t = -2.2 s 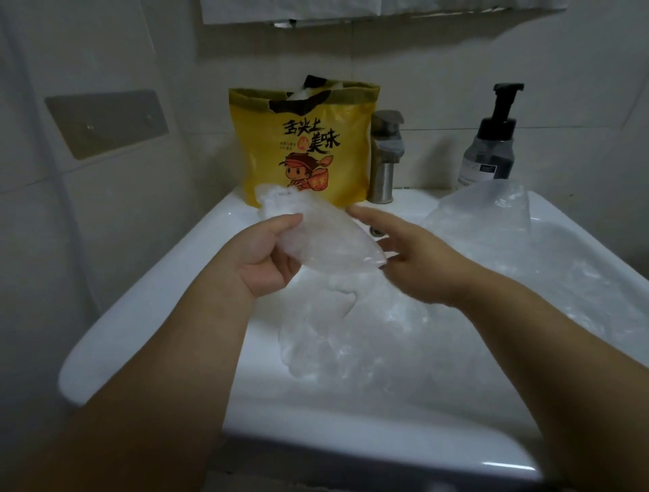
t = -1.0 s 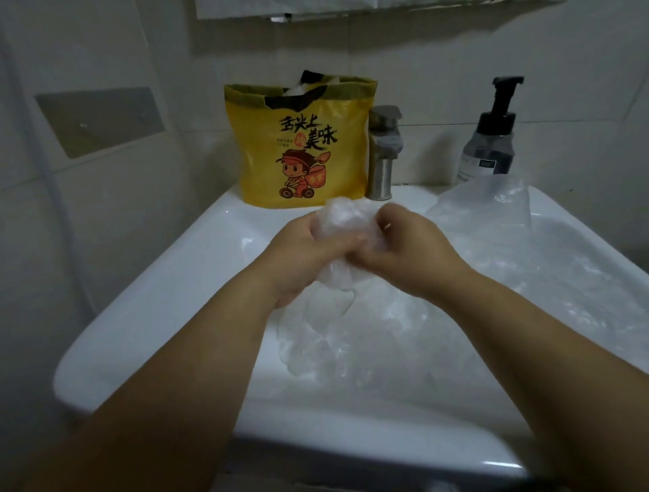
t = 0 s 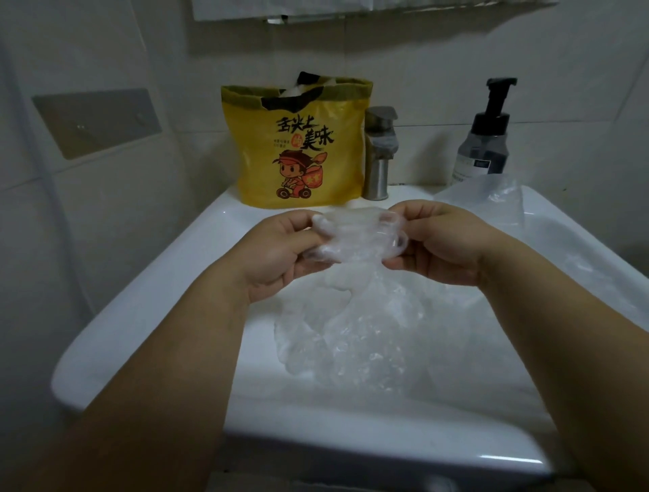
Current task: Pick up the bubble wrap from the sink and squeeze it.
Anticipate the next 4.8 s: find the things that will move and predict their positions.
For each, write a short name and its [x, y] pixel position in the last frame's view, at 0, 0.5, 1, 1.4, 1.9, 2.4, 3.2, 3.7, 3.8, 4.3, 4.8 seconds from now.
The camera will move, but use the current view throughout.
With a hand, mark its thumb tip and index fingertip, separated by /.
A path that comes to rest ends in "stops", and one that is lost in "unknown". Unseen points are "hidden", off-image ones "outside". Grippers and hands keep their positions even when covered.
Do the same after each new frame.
clear plastic wrap: [358, 234] [356, 244] [353, 235] [353, 234] [353, 222] [343, 213] [316, 220] [344, 222] [346, 228] [352, 220] [350, 221]
left hand: [330, 236]/[345, 223] [312, 237]/[336, 229] [352, 244]/[342, 236] [345, 242]/[346, 216] [337, 225]/[339, 222] [327, 210]/[320, 213] [304, 184]/[331, 200] [327, 211]/[329, 217] [327, 222]/[330, 226] [326, 224]/[336, 212] [333, 225]/[335, 209]
right hand: [378, 230]/[373, 223] [369, 198]/[352, 230] [358, 249]/[350, 220] [361, 253]/[356, 204] [367, 220]/[360, 217] [366, 215]/[364, 236] [332, 225]/[329, 249] [367, 223]/[359, 231] [371, 227]/[366, 231] [381, 217]/[371, 211] [372, 230]/[366, 211]

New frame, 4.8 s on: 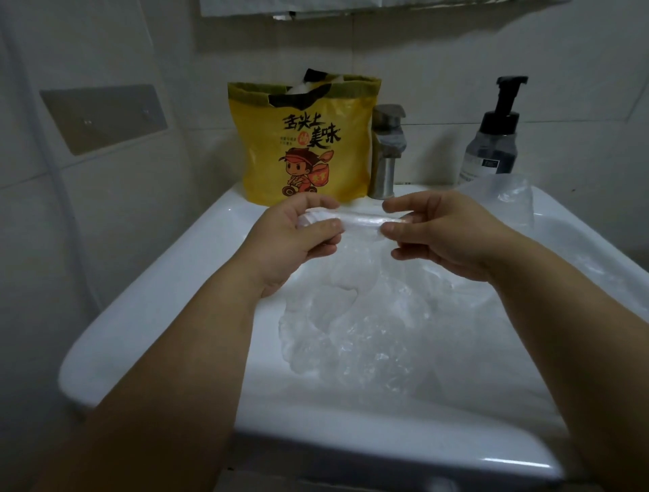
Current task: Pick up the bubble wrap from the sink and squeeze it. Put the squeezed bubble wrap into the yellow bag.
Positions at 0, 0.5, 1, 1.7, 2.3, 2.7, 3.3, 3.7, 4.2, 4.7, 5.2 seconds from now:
clear plastic wrap: [357, 220] [331, 203] [324, 218] [332, 192] [293, 80] [279, 85] hidden hidden hidden hidden hidden
clear plastic wrap: [328, 328] [328, 328] [328, 328] [328, 328] [328, 328] [328, 328] [328, 328] [328, 328] [336, 338] [344, 272] [326, 241]
left hand: [340, 223]/[343, 207] [352, 183]/[349, 195] [322, 182]/[363, 201] [311, 154]/[305, 184] [243, 75]/[256, 86] [235, 79]/[246, 80] [237, 73]/[242, 70] [310, 174]/[316, 177] [350, 323]/[335, 317] [344, 260]/[334, 232] [282, 217]/[296, 200]
right hand: [380, 229]/[373, 210] [360, 222]/[353, 231] [339, 232]/[333, 242] [361, 201]/[358, 210] [329, 64]/[323, 62] [289, 51]/[280, 51] [272, 32]/[273, 50] [322, 146]/[315, 151] [345, 298]/[365, 267] [370, 261]/[355, 261] [367, 246]/[382, 230]

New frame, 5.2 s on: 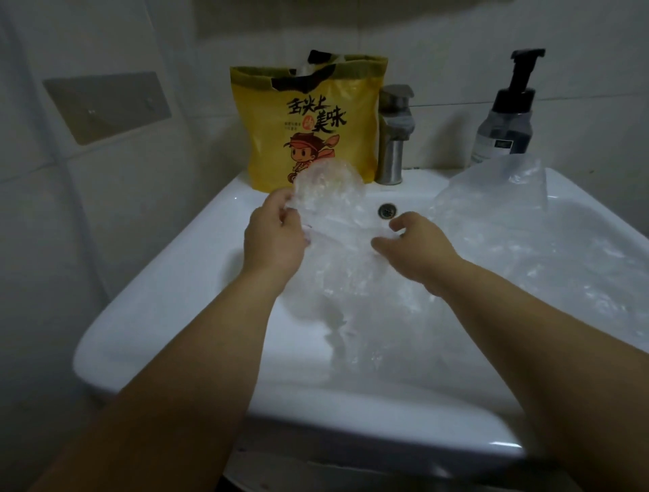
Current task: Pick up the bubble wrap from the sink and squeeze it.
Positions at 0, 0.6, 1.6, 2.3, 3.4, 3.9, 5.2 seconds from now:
clear plastic wrap: [333, 228] [336, 195] [337, 204] [342, 273] [361, 233] [363, 236] [350, 234]
left hand: [287, 203]/[301, 186] [295, 196]/[293, 194] [279, 180]/[291, 172] [333, 198]/[347, 209] [319, 198]/[331, 209] [312, 205]/[317, 196] [293, 207]/[296, 212]
right hand: [374, 232]/[389, 216] [367, 227]/[397, 180] [411, 204]/[398, 189] [324, 253]/[331, 235] [425, 171]/[408, 189] [407, 209]/[406, 179] [404, 224]/[411, 196]

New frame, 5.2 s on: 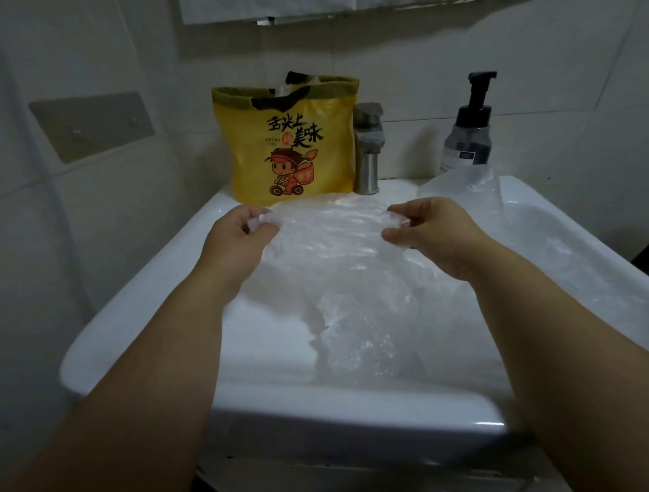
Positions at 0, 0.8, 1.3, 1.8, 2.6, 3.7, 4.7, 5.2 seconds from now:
clear plastic wrap: [331, 241] [343, 226] [312, 227] [293, 197] [302, 221] [332, 262] [316, 226] [334, 235]
left hand: [275, 218]/[277, 222] [302, 223]/[310, 229] [260, 192]/[265, 174] [368, 226]/[376, 239] [263, 204]/[275, 205] [328, 272]/[351, 254] [304, 222]/[309, 215] [305, 231]/[314, 222]
right hand: [378, 230]/[384, 204] [394, 189]/[391, 193] [362, 257]/[350, 240] [326, 246]/[321, 254] [359, 222]/[332, 202] [314, 246]/[337, 251] [334, 231]/[328, 228] [363, 230]/[356, 225]

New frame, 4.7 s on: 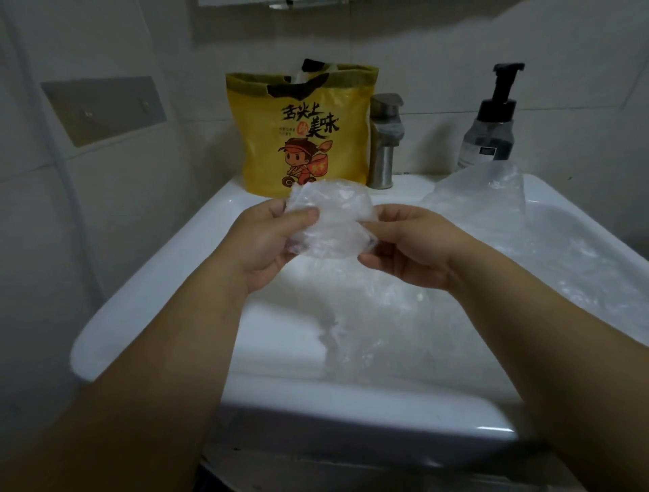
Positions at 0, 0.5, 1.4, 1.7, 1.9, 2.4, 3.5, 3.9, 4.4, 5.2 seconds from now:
clear plastic wrap: [332, 219] [350, 229] [348, 231] [348, 230] [348, 223] [329, 209] [345, 220] [353, 222] [351, 230] [308, 190]
left hand: [319, 215]/[324, 208] [320, 224]/[330, 215] [336, 246]/[340, 227] [333, 233]/[335, 213] [332, 222]/[336, 223] [313, 184]/[309, 185] [323, 208]/[331, 221] [322, 221]/[339, 212] [328, 211]/[335, 231] [355, 183]/[365, 209]
right hand: [350, 224]/[344, 222] [379, 225]/[374, 219] [361, 254]/[354, 214] [362, 229]/[360, 202] [361, 219]/[363, 225] [350, 223]/[341, 235] [365, 220]/[356, 225] [381, 223]/[361, 215] [374, 226]/[373, 230] [337, 215]/[327, 229]

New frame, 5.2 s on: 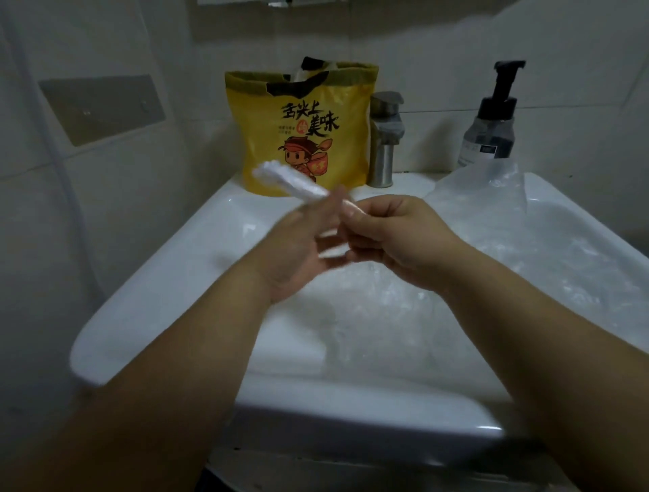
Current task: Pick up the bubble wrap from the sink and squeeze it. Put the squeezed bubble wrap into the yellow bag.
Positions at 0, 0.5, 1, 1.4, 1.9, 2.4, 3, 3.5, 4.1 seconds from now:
clear plastic wrap: [308, 189] [325, 212] [308, 109] [289, 47] hidden hidden hidden hidden hidden
clear plastic wrap: [376, 325] [376, 325] [376, 325] [376, 325] [376, 325] [376, 325] [376, 325] [362, 242] [332, 232]
left hand: [355, 181]/[365, 208] [311, 176]/[311, 201] [270, 88]/[279, 99] [246, 34]/[257, 46] [274, 68]/[279, 60] [270, 63]/[266, 47] [340, 245]/[342, 242] [346, 240]/[341, 225] [321, 202]/[331, 221]
right hand: [337, 214]/[327, 228] [349, 221]/[346, 231] [336, 102]/[331, 112] [322, 29]/[318, 31] [309, 70]/[302, 77] [321, 13]/[329, 39] [347, 288]/[359, 257] [377, 215]/[366, 219] [322, 238]/[346, 211]

